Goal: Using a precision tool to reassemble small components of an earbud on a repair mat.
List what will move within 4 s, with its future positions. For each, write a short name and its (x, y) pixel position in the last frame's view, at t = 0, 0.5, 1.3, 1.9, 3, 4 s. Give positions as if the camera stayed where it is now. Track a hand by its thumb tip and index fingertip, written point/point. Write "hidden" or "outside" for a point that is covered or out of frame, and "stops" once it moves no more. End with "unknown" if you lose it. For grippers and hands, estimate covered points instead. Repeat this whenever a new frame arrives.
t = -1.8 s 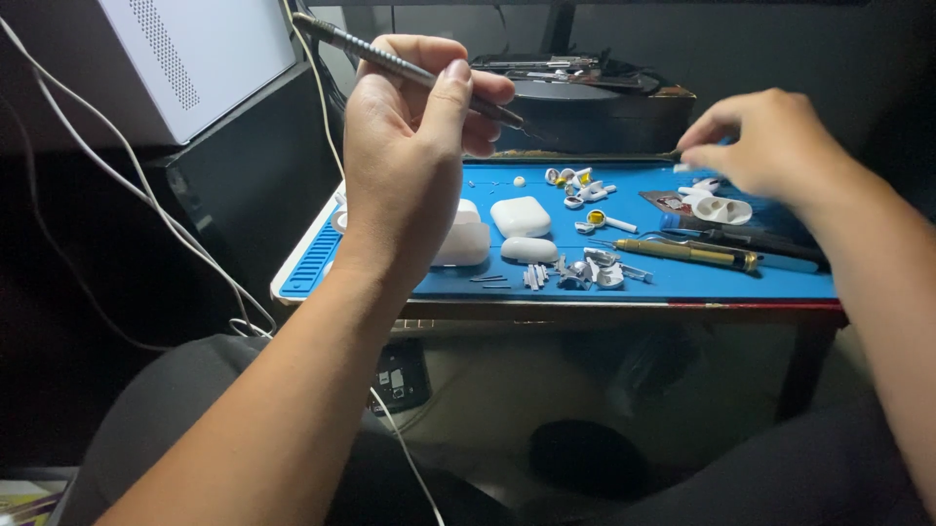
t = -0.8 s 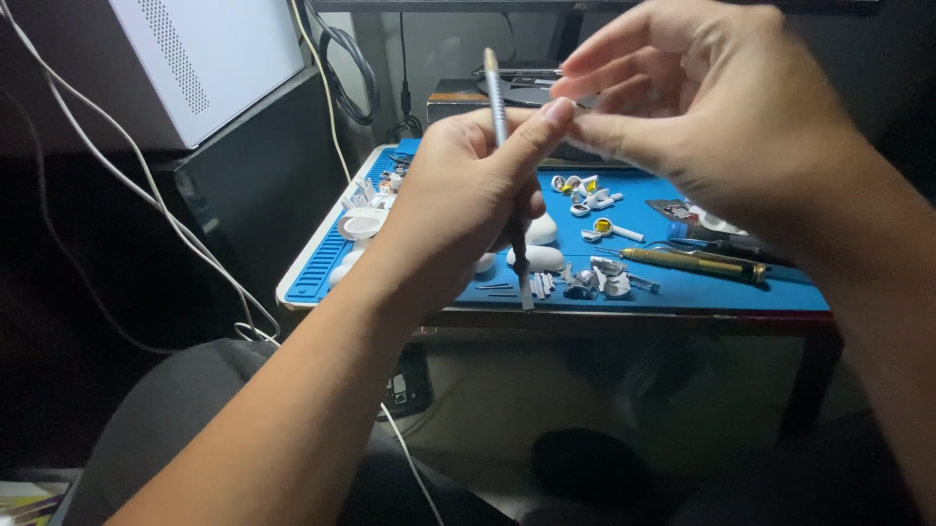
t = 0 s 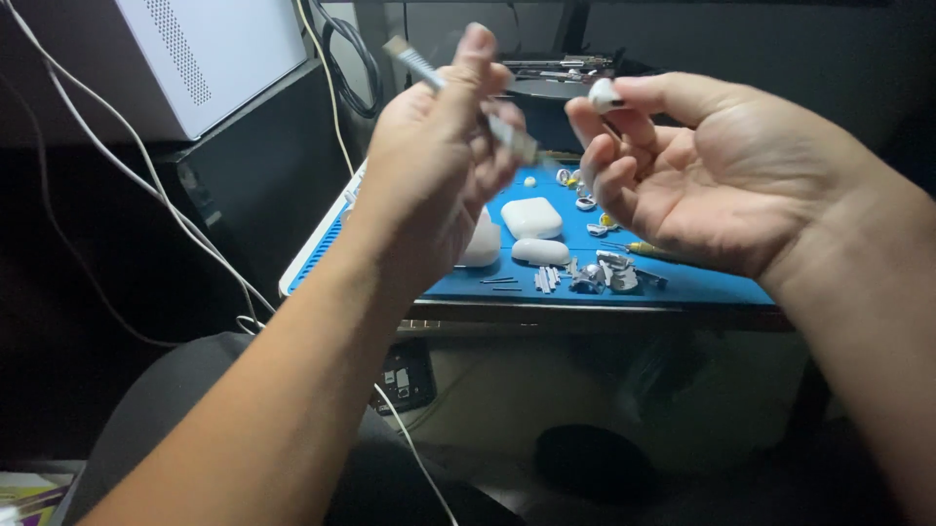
metal precision knife: (471, 102) (445, 47) (449, 41) (440, 38) (510, 100) (422, 37)
white earbud with yellow interior: (605, 98) (613, 89) (618, 82) (619, 81) (578, 100) (587, 93)
left hand: (480, 44)/(506, 68) (493, 60)/(476, 35) (496, 54)/(481, 33) (500, 55)/(478, 25) (553, 95)/(586, 102) (482, 34)/(467, 11)
right hand: (610, 94)/(597, 106) (617, 83)/(612, 97) (621, 76)/(611, 91) (626, 76)/(599, 78) (600, 98)/(553, 111) (596, 91)/(593, 93)

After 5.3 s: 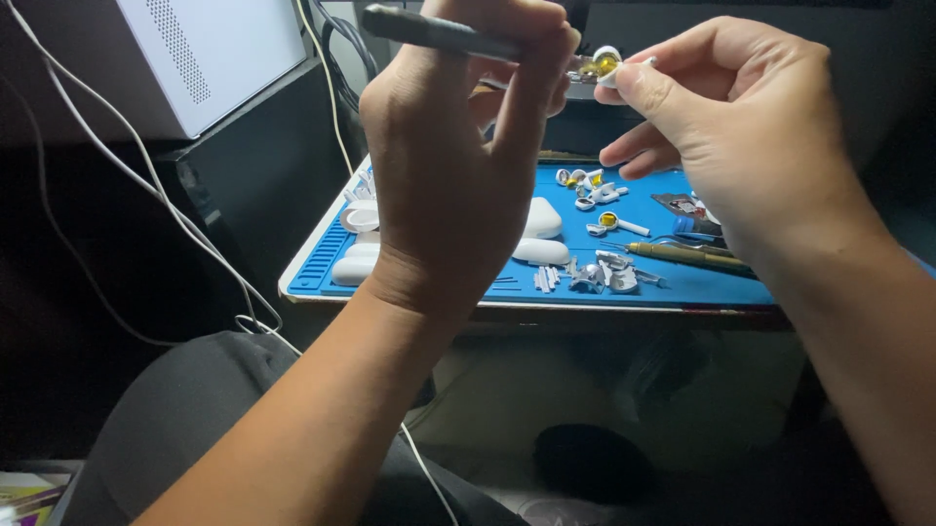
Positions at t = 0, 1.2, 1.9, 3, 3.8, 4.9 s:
metal precision knife: (483, 45) (472, 39) (468, 44) (449, 55) (439, 56) (518, 153)
white earbud with yellow interior: (605, 67) (606, 77) (608, 80) (627, 189) (624, 198) (624, 198)
white earbud: hidden hidden hidden hidden (717, 189) (578, 110)
left hand: (563, 41)/(540, 20) (567, 40)/(548, 14) (555, 31)/(534, 16) (526, 49)/(498, 33) (508, 45)/(485, 41) (590, 105)/(575, 122)
right hand: (615, 72)/(619, 76) (614, 77)/(620, 87) (617, 82)/(623, 88) (637, 193)/(636, 191) (756, 170)/(745, 153) (592, 103)/(560, 117)

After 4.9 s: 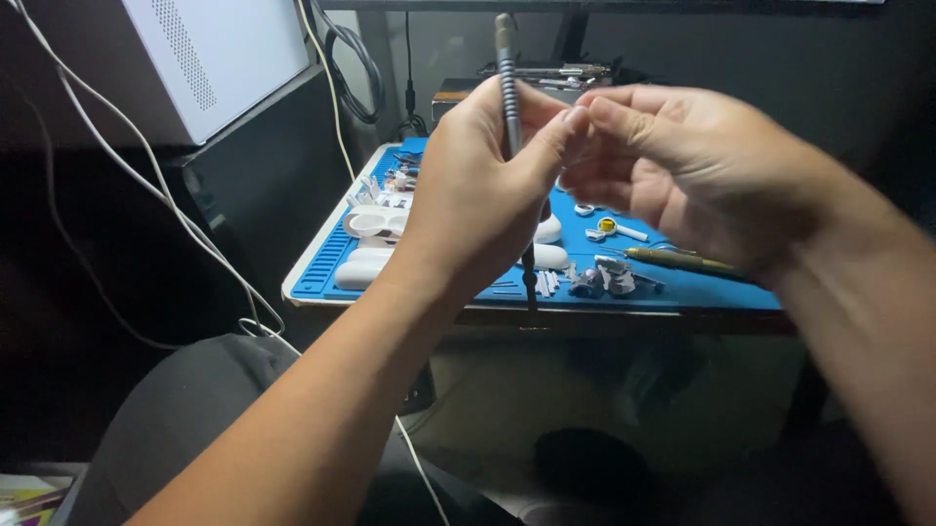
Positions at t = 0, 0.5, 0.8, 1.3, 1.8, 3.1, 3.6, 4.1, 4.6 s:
metal precision knife: (516, 161) (488, 155) (366, 110) (364, 107) (540, 168) (374, 53) (492, 52) (527, 91) (496, 52)
white earbud: (576, 117) (576, 121) (599, 121) (603, 122) (613, 135) (646, 120) (616, 121) (626, 108) (626, 90)
left hand: (586, 114)/(572, 131) (542, 93)/(533, 120) (403, 128)/(373, 142) (404, 115)/(369, 132) (612, 123)/(601, 152) outside/(396, 17) (531, 56)/(536, 44) (540, 52)/(551, 88) (557, 72)/(541, 43)
right hand: (588, 111)/(558, 125) (584, 131)/(585, 111) (607, 138)/(607, 108) (619, 123)/(603, 123) (621, 131)/(604, 126) (655, 106)/(644, 124) (615, 113)/(613, 117) (631, 92)/(632, 103) (634, 90)/(615, 91)

